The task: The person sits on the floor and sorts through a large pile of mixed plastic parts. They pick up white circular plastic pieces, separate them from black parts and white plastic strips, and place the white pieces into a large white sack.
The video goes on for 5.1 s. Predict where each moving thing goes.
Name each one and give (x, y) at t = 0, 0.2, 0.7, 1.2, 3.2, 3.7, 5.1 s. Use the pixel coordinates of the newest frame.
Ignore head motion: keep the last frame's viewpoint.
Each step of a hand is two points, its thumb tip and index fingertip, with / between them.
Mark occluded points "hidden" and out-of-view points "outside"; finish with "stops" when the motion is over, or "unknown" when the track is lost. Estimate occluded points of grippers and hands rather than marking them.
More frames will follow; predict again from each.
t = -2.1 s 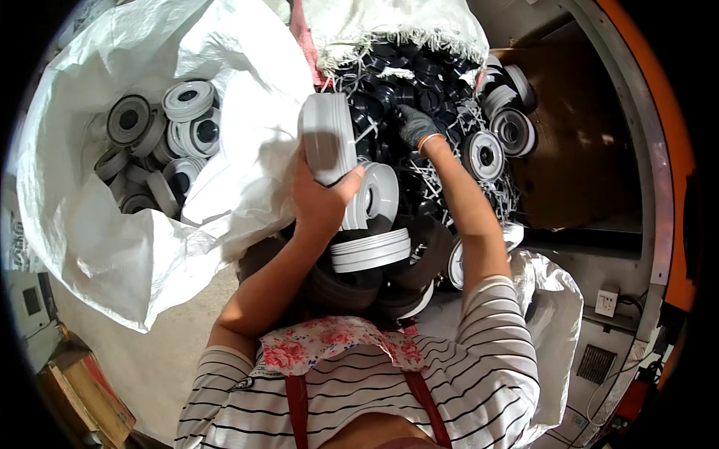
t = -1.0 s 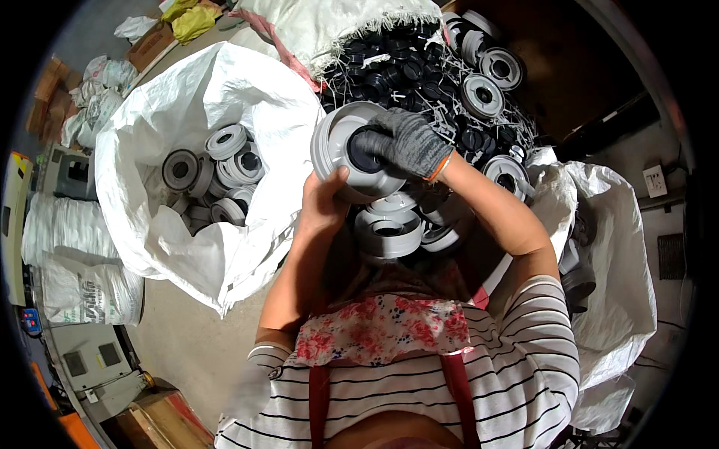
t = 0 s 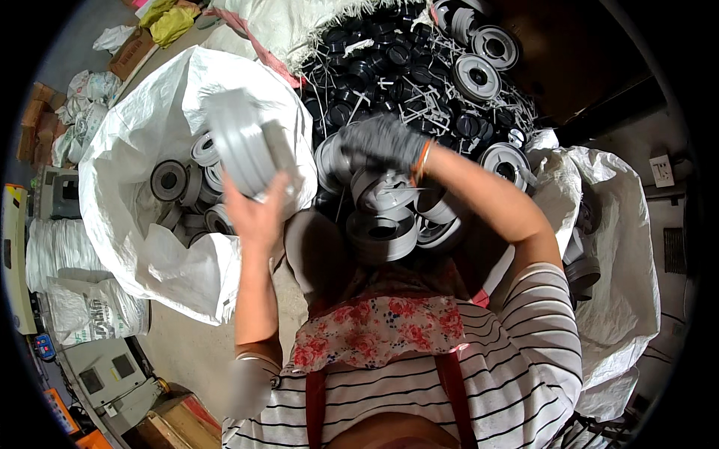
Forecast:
light grey plastic ring lid: (242, 144) (194, 167) (222, 216) (222, 216) (222, 216) (222, 216) hidden
black screw cap: (234, 159) (195, 166) (224, 221) (224, 221) (224, 221) hidden hidden
light grey plastic ring lid: (371, 142) (371, 142) (374, 141) (349, 143) (305, 161) (225, 199) (225, 199)
black screw cap: hidden hidden hidden (362, 134) (334, 171) hidden hidden
light grey plastic ring lid: hidden hidden hidden hidden (358, 142) (358, 142) (361, 187)
left hand: (288, 173)/(243, 152) (280, 140)/(259, 124) (357, 140)/(348, 135) (331, 152)/(337, 140) (333, 211)/(302, 177) (343, 157)/(333, 132) (334, 190)/(352, 186)
right hand: (352, 148)/(343, 139) (399, 91)/(404, 84) (403, 90)/(400, 82) (368, 118)/(365, 111) (345, 162)/(340, 140) (385, 131)/(374, 120) (378, 205)/(349, 191)

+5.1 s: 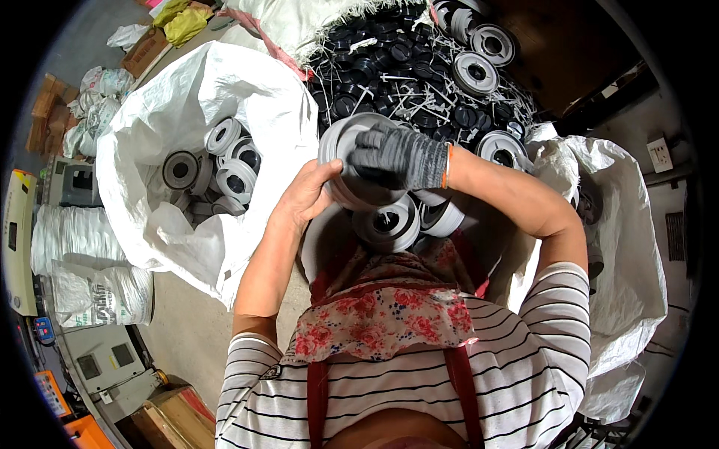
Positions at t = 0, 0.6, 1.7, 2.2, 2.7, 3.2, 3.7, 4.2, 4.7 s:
light grey plastic ring lid: (363, 161) (343, 139) (340, 145) (227, 124) hidden hidden hidden hidden hidden
black screw cap: (373, 161) (361, 142) hidden hidden hidden hidden hidden hidden hidden
light grey plastic ring lid: hidden hidden hidden (336, 148) (351, 108) (358, 152) (348, 156) (291, 136) (229, 163)
black screw cap: hidden hidden hidden hidden (436, 89) (367, 153) (365, 157) hidden hidden
light grey plastic ring lid: (387, 123) (387, 123) (387, 123) (387, 123) (387, 123) (387, 123) (387, 123) (387, 123) (370, 138)
left hand: (336, 157)/(354, 158) (358, 173)/(345, 148) (363, 191)/(339, 144) (345, 155)/(345, 161) (363, 136)/(337, 106) (341, 162)/(348, 152) (355, 176)/(351, 160) (324, 167)/(282, 133) (375, 175)/(377, 147)
right hand: (379, 178)/(351, 164) (345, 151)/(360, 141) (362, 167)/(353, 143) (456, 129)/(460, 110) (431, 97)/(443, 74) (368, 175)/(351, 131) (360, 176)/(372, 160) (368, 153)/(363, 149) (446, 117)/(446, 116)

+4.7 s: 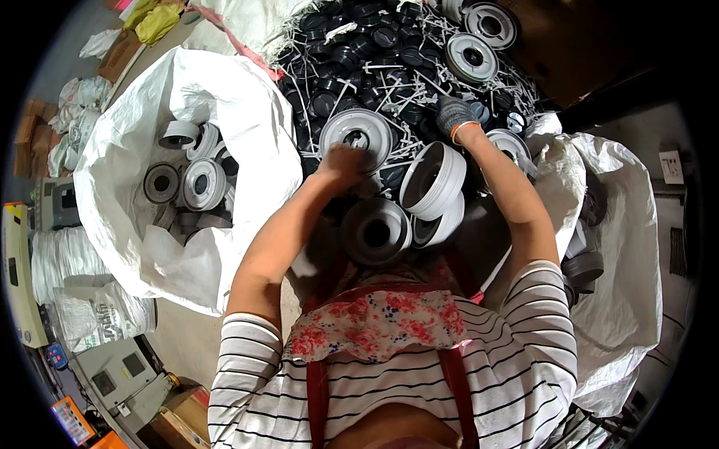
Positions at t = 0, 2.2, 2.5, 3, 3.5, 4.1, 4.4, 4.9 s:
light grey plastic ring lid: (356, 140) (323, 155) (196, 131) (215, 176) stops
black screw cap: hidden (341, 156) (195, 131) (216, 174) stops
light grey plastic ring lid: (376, 232) (376, 232) (376, 232) (383, 235) (368, 212) (341, 187) (345, 178) (258, 151)
black screw cap: hidden hidden hidden hidden (383, 86) (355, 181) (356, 176) (291, 194)
left hand: (364, 180)/(364, 147) (341, 212)/(326, 177) (318, 166)/(287, 140) (367, 212)/(362, 193) (363, 236)/(349, 199) (322, 217)/(335, 218) (331, 214)/(337, 208) (291, 207)/(240, 174)
right hand: (442, 110)/(442, 108) (336, 186)/(333, 170) (379, 105)/(385, 102) (397, 139)/(395, 134) (390, 93)/(389, 84) (341, 221)/(336, 175) (337, 200)/(354, 188) (394, 153)/(412, 133)

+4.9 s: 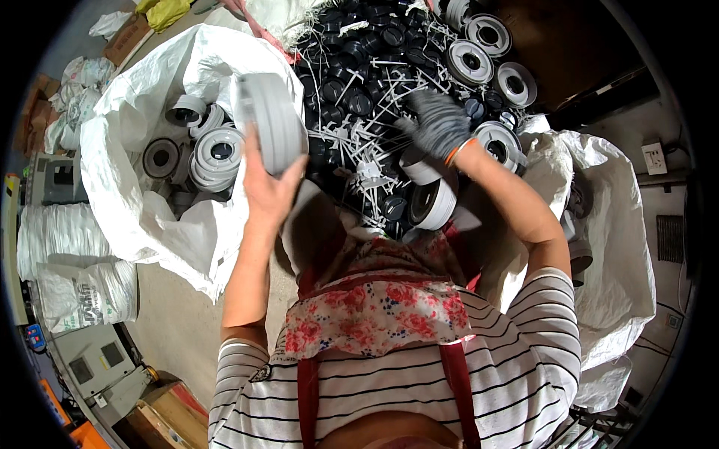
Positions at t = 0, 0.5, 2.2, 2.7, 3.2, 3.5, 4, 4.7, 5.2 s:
light grey plastic ring lid: (271, 123) (243, 180) stops
black screw cap: (300, 166) (243, 183) stops
light grey plastic ring lid: (427, 166) (372, 136) (328, 128) (217, 131) (217, 131) (217, 131) (217, 131) (217, 131) hidden
black screw cap: hidden hidden (343, 133) (216, 129) (216, 129) (216, 129) (216, 129) (216, 129) hidden
light grey plastic ring lid: (431, 203) (431, 203) (431, 203) (410, 183) (339, 143) (354, 136) (366, 157) (324, 129) (220, 116)
black screw cap: hidden hidden hidden hidden hidden (361, 133) (375, 159) (283, 128) (220, 113)
light grey plastic ring lid: (495, 148) (495, 148) (495, 148) (495, 148) (495, 148) (495, 148) (495, 148) (495, 148) (449, 134)
left hand: (307, 165)/(261, 128) (343, 133)/(362, 134) (339, 167)/(317, 150) (382, 217)/(383, 162) (353, 143)/(344, 136) (344, 141)/(349, 132) (348, 165)/(358, 162) (342, 168)/(310, 137) (386, 173)/(395, 136)
right hand: (402, 131)/(417, 117) (402, 123)/(403, 113) (380, 148)/(402, 173) (420, 149)/(434, 159) (411, 116)/(412, 116) (370, 140)/(361, 117) (381, 179)/(356, 144) (391, 144)/(393, 154) (462, 137)/(470, 131)

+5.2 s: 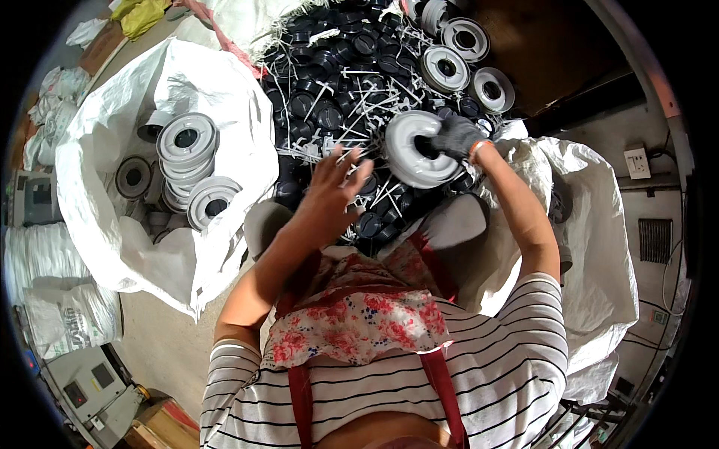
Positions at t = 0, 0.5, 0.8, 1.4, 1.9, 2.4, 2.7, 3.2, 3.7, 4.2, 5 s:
light grey plastic ring lid: (421, 148) (329, 153) (331, 149) (334, 173) (322, 159) (190, 137) stops
black screw cap: hidden hidden (379, 113) (345, 168) (338, 165) (189, 137) stops
light grey plastic ring lid: (445, 68) (445, 68) (445, 68) (445, 68) (445, 68) (446, 65) (447, 73) (362, 158) (316, 221) stops
light grey plastic ring lid: (492, 90) (492, 90) (492, 90) (492, 90) (492, 90) (492, 90) (492, 90) (404, 95) (343, 132) stops
light grey plastic ring lid: (464, 39) (464, 39) (464, 39) (464, 39) (464, 39) (464, 39) (464, 39) (464, 39) (469, 41) (437, 68) (391, 103)
bunch of light grey ring lids: hidden hidden hidden hidden hidden hidden hidden hidden hidden outside (433, 15)
left hand: (356, 197)/(364, 159) (335, 163)/(330, 153) (324, 152)/(334, 147) (314, 183)/(324, 185) (334, 200)/(323, 181) (255, 132)/(221, 110) (329, 149)/(316, 122) (307, 137)/(292, 122) (307, 146)/(299, 131) (315, 142)/(311, 125) (316, 142)/(310, 135)
right hand: (435, 150)/(444, 143) (444, 111)/(454, 109) (390, 104)/(391, 98) (350, 192)/(326, 156) (327, 182)/(326, 174) (441, 74)/(467, 74) (456, 79)/(486, 81) (406, 89)/(415, 85) (447, 56)/(470, 44) (449, 85)/(444, 79) (419, 20)/(423, 14)

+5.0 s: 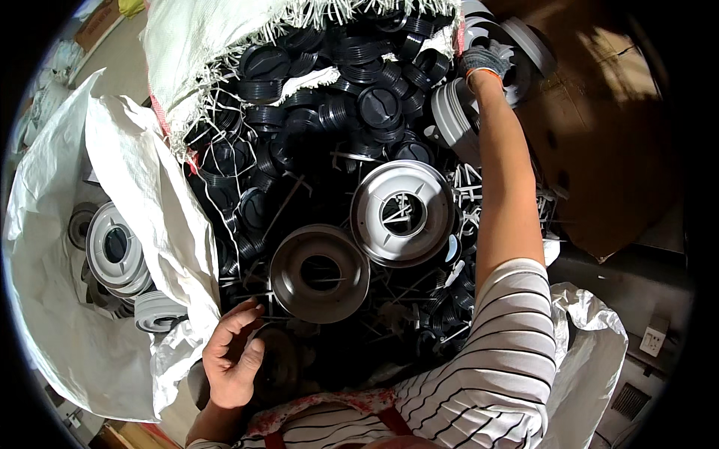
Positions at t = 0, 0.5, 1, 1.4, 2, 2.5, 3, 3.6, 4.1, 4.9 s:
light grey plastic ring lid: (455, 114) (482, 205) (495, 259) (495, 259) (495, 259) (494, 227) (397, 307) (413, 276) (388, 339) (366, 441)
bunch of light grey ring lids: (494, 58) (510, 97) (304, 374) (304, 374) (304, 374) (304, 374) (304, 374) (304, 374) (304, 374) hidden
light grey plastic ring lid: hidden hidden (548, 114) (512, 97) (442, 273) (322, 371) (266, 365) (135, 378) (121, 292) (218, 433)
left hand: (259, 343)/(254, 314) (247, 346)/(248, 314) (159, 312)/(179, 281) (195, 315)/(206, 289) (241, 326)/(251, 298) (311, 322)/(286, 279) (302, 364)/(290, 321) (122, 317)/(123, 292) (149, 287)/(142, 261) (172, 370)/(192, 344)
right hand: (470, 57)/(476, 49) (475, 127)/(479, 118) (433, 186)/(431, 158) (479, 114)/(502, 93) (410, 296)/(418, 257) (500, 246)/(504, 240) (431, 362)/(442, 332) (460, 209)/(467, 202) (387, 340)/(396, 325) (258, 426)/(249, 405)

